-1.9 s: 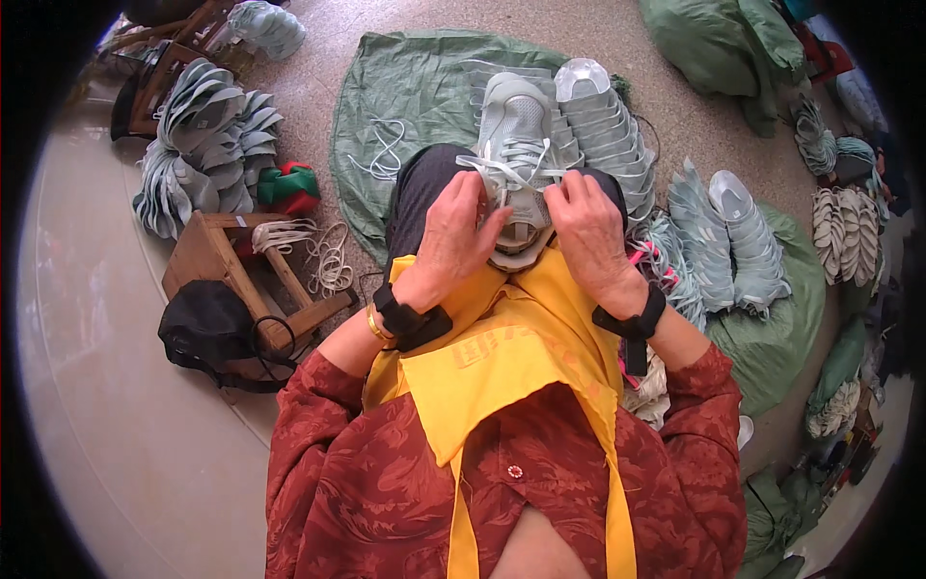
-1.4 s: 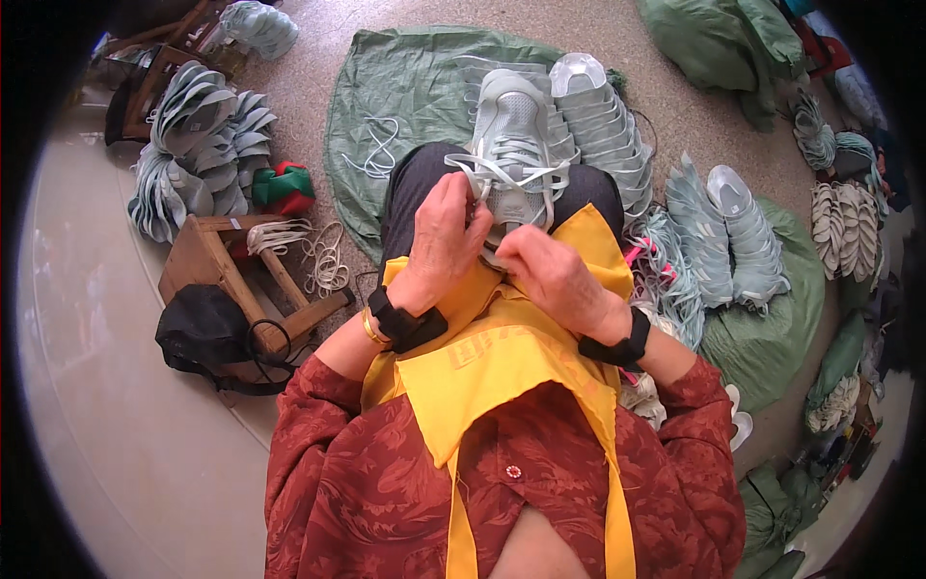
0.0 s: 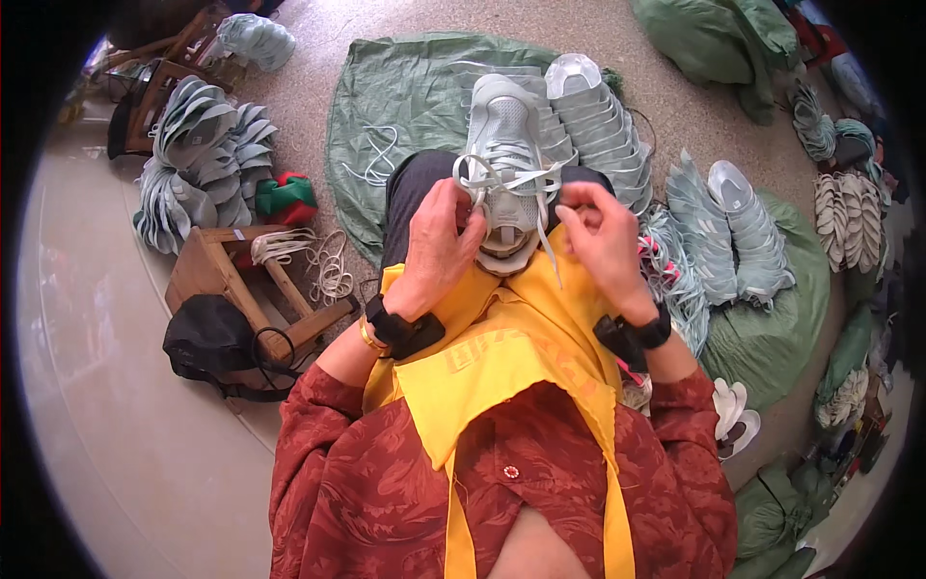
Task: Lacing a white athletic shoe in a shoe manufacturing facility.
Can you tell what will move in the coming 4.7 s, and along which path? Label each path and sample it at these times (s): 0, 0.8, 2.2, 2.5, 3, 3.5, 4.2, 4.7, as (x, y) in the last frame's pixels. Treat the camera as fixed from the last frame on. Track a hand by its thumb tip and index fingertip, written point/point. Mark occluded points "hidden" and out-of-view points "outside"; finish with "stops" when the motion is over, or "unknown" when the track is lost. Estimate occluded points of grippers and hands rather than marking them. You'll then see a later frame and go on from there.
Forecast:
pale mint mesh shoe upper: (505, 171) (506, 171) (485, 170) (457, 167) (432, 142) (430, 108) (493, 149) hidden
pale mint mesh shoe upper: hidden hidden hidden (521, 163) (512, 197) (740, 134) (581, 165) (512, 172)
pale mint flat shoelace: (512, 182) (512, 200) (407, 161) (395, 158) (383, 120) hidden hidden hidden
left hand: (477, 208)/(466, 203) (474, 189)/(469, 190) (470, 247)/(467, 215) (451, 233)/(443, 192) (423, 186)/(412, 141) (417, 150)/(407, 109) (508, 241)/(519, 221) (462, 233)/(444, 215)
right hand: (560, 209)/(564, 199) (550, 224)/(565, 219) (565, 195)/(564, 186) (532, 231)/(523, 217) (542, 241)/(551, 205) (796, 220)/(779, 212) (608, 236)/(621, 216) (537, 266)/(545, 242)

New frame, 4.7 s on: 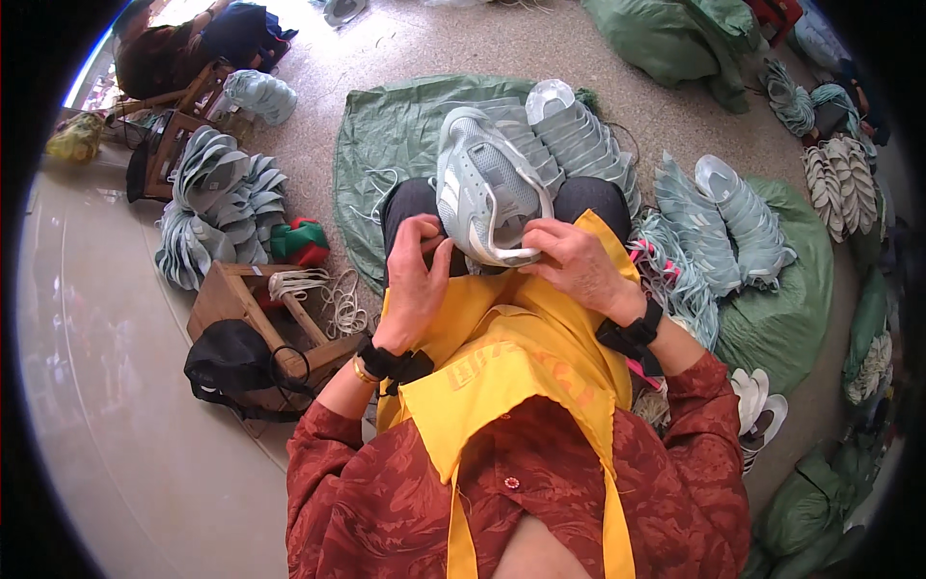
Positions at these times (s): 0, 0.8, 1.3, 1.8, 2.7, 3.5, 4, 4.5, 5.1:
pale mint flat shoelace: hidden hidden hidden hidden (701, 254) (550, 230) (583, 225) (532, 227) (496, 195)
left hand: (455, 247)/(437, 232) (465, 242)/(458, 210) (454, 243)/(455, 213) (445, 256)/(439, 236) (455, 248)/(449, 227) (513, 229)/(528, 233) (475, 218)/(493, 229) (519, 228)/(513, 230) (478, 192)/(458, 176)
right hand: (527, 270)/(530, 245) (511, 267)/(515, 248) (595, 237)/(592, 231) (632, 256)/(635, 256) (723, 220)/(718, 223) (584, 232)/(585, 228) (699, 224)/(698, 228) (550, 215)/(537, 199) (513, 198)/(510, 192)

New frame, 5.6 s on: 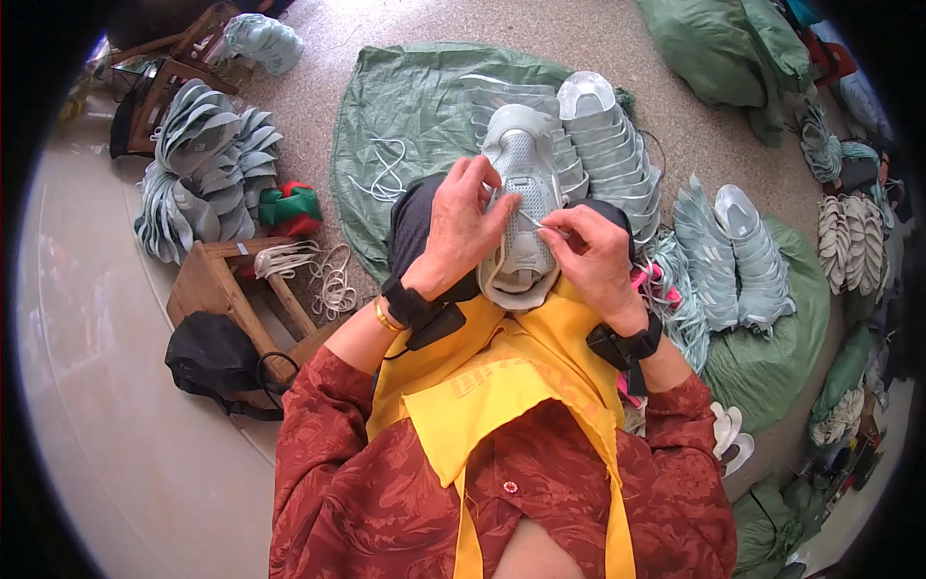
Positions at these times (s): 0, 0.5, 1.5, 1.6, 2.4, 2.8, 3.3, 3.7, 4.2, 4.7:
pale mint flat shoelace: (537, 223) (538, 181) (529, 180) (529, 180) (522, 178) (523, 177) (516, 180) stops
left hand: (514, 197)/(495, 183) (518, 186)/(494, 180) (515, 181)/(490, 183) (515, 181)/(490, 183) (511, 181)/(492, 182) (512, 180)/(492, 181) (506, 184)/(494, 181) (502, 184)/(496, 176) (504, 181)/(500, 175) (425, 177)/(423, 176)
right hand: (547, 231)/(551, 223) (552, 189)/(555, 183) (537, 180)/(539, 178) (535, 180)/(537, 178) (536, 184)/(529, 173) (542, 178)/(535, 168) (536, 178)/(533, 175) (526, 184)/(525, 178) (524, 180)/(526, 173) (566, 188)/(563, 175)

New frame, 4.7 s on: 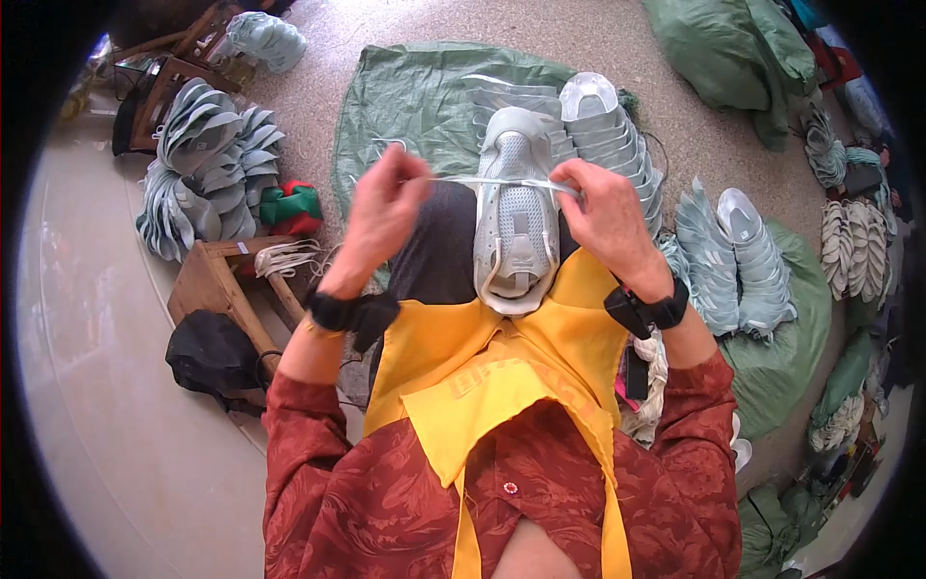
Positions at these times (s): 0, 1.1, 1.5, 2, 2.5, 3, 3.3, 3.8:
left hand: (422, 181)/(420, 179) (399, 212)/(393, 209) (232, 214)/(233, 217) (103, 257)/(101, 255) (106, 271)/(104, 271) (110, 274)/(109, 275) (110, 253)/(111, 254) (376, 299)/(371, 301)
right hand: (564, 192)/(561, 179) (626, 219)/(623, 211) (691, 255)/(686, 246) (752, 294)/(748, 284) (776, 303)/(774, 296) (781, 290)/(778, 294) (795, 259)/(790, 263) (659, 265)/(647, 257)

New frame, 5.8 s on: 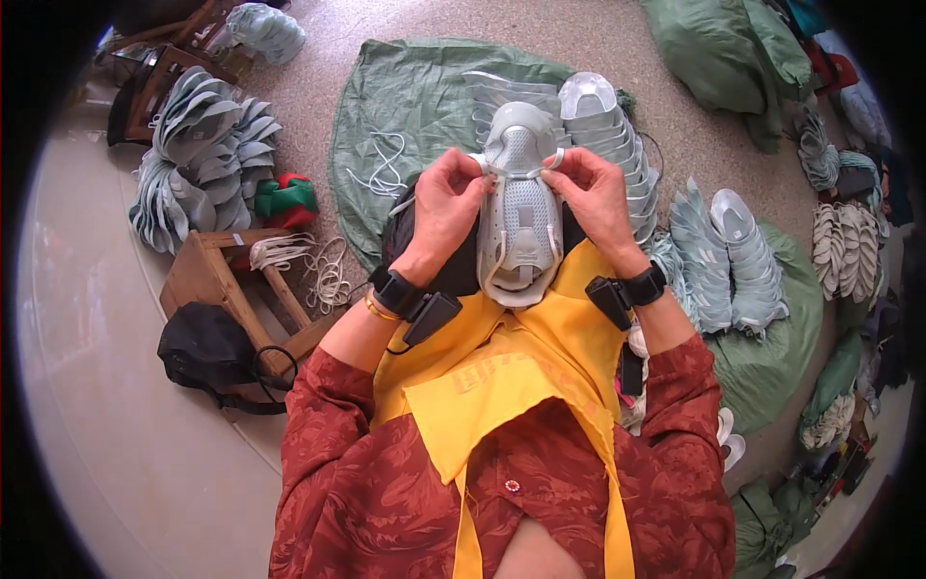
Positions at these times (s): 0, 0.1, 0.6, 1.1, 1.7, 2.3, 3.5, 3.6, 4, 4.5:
pale mint flat shoelace: (518, 174) (519, 175) (520, 172) (524, 173) (534, 176) (532, 181) (520, 178) (518, 178) (500, 181) (502, 180)
left hand: (489, 178)/(481, 179) (486, 180)/(478, 181) (492, 177)/(479, 170) (507, 179)/(489, 176) (530, 185)/(502, 167) (528, 187)/(510, 161) (493, 188)/(494, 172) (495, 189)/(492, 174) (495, 186)/(483, 173) (493, 183)/(482, 179)
right hand: (546, 173)/(546, 167) (545, 173)/(548, 167) (545, 170)/(557, 164) (544, 191)/(551, 169) (559, 183)/(552, 174) (558, 191)/(555, 182) (549, 186)/(548, 182) (542, 191)/(541, 186) (511, 187)/(515, 182) (509, 185)/(516, 183)

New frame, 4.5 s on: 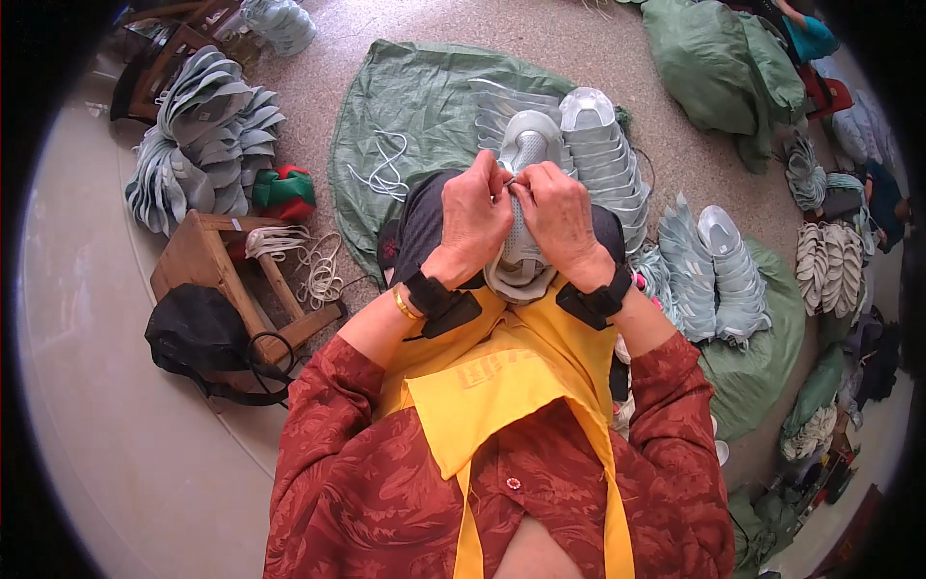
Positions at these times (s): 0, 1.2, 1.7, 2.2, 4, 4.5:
pale mint flat shoelace: (511, 181) (609, 200) (603, 171) (582, 180) hidden hidden
left hand: (502, 183)/(493, 179) (585, 199)/(581, 208) (596, 191)/(591, 193) (582, 189)/(577, 189) (470, 160)/(466, 156) (505, 175)/(500, 172)
right hand: (517, 186)/(524, 185) (643, 177)/(636, 164) (628, 153)/(606, 133) (591, 177)/(584, 176) unknown

